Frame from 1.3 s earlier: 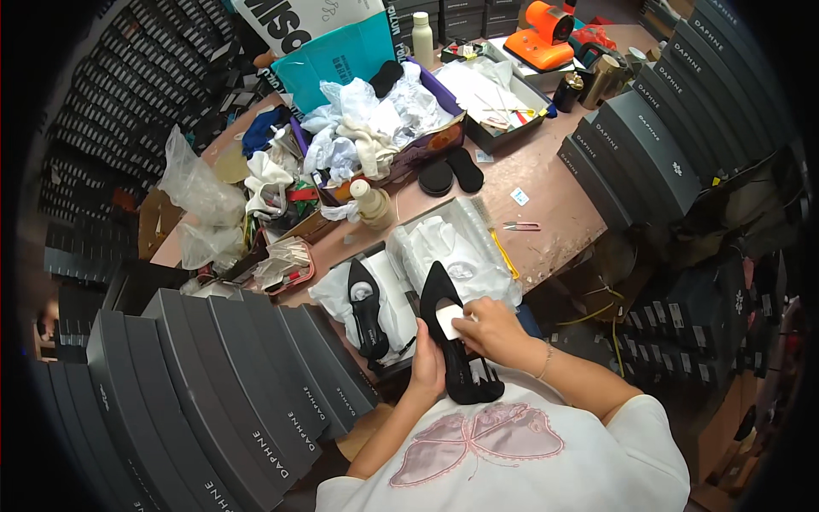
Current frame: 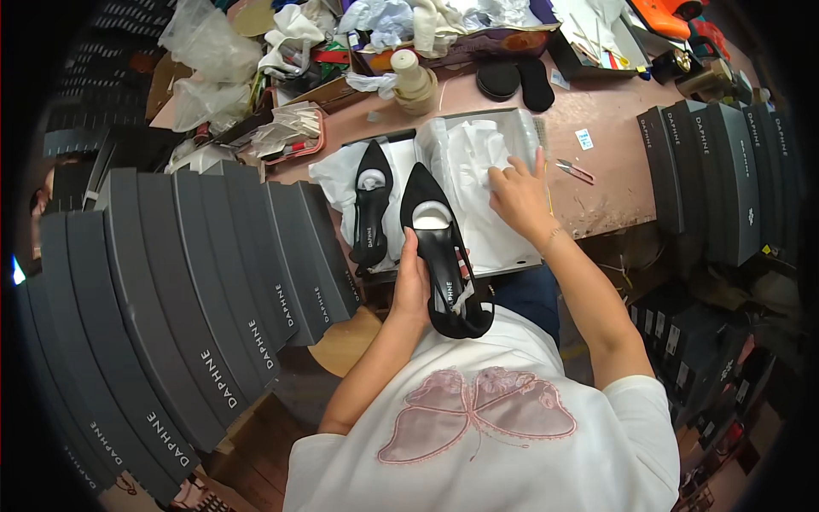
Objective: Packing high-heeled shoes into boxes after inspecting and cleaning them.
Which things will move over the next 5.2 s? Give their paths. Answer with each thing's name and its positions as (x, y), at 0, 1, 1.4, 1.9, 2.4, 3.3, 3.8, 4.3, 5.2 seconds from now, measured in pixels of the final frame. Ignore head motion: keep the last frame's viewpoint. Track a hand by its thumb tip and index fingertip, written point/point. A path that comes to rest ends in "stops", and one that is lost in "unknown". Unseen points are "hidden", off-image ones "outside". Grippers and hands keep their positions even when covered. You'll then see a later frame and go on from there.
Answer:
black pointed high-heeled shoe: (442, 253) (463, 226) (460, 226) (465, 210) (456, 213) (442, 240) (435, 192) (511, 218) (398, 209)
yellow shoe brush: (543, 183) (543, 183) (543, 183) (543, 183) (613, 159) (529, 243) (577, 156) (575, 169) (575, 169)
left hand: (404, 226)/(454, 236) (429, 235)/(473, 238) (429, 278)/(423, 224) (501, 256)/(500, 198) (481, 254)/(491, 224) (467, 252)/(476, 236) (406, 113)/(431, 126) (516, 255)/(535, 235) (388, 231)/(429, 206)
right hand: (491, 194)/(492, 170) (522, 230)/(532, 185) (453, 305)/(476, 253) (556, 171)/(563, 164) (603, 182)/(602, 167) (561, 248)/(561, 207) (578, 172)/(585, 161) (536, 297)/(532, 222) (492, 319)/(503, 262)

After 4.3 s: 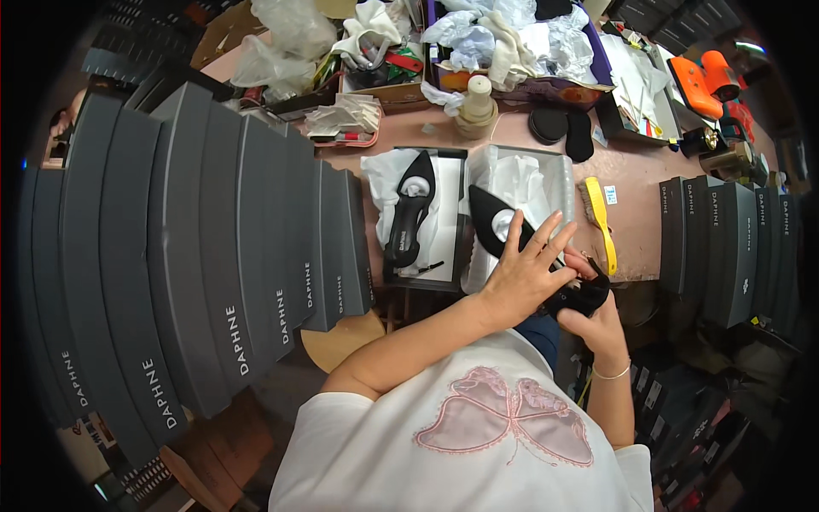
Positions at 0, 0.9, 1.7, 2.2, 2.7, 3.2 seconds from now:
black pointed high-heeled shoe: (537, 253) (444, 220) (519, 236) (515, 233) (568, 196) (531, 310)
black pointed high-heeled shoe: (411, 211) hidden (422, 215) (440, 215) (461, 192) (459, 288)
left hand: (544, 285)/(566, 270) (454, 234)/(487, 223) (417, 280)/(426, 258) (438, 237)/(443, 231) (476, 226)/(471, 201) (441, 289)/(479, 280)
right hand: (560, 323)/(567, 258) (509, 340)/(532, 289) (560, 270)/(542, 237) (522, 253)/(509, 246) (564, 216)/(564, 190) (569, 299)/(513, 275)

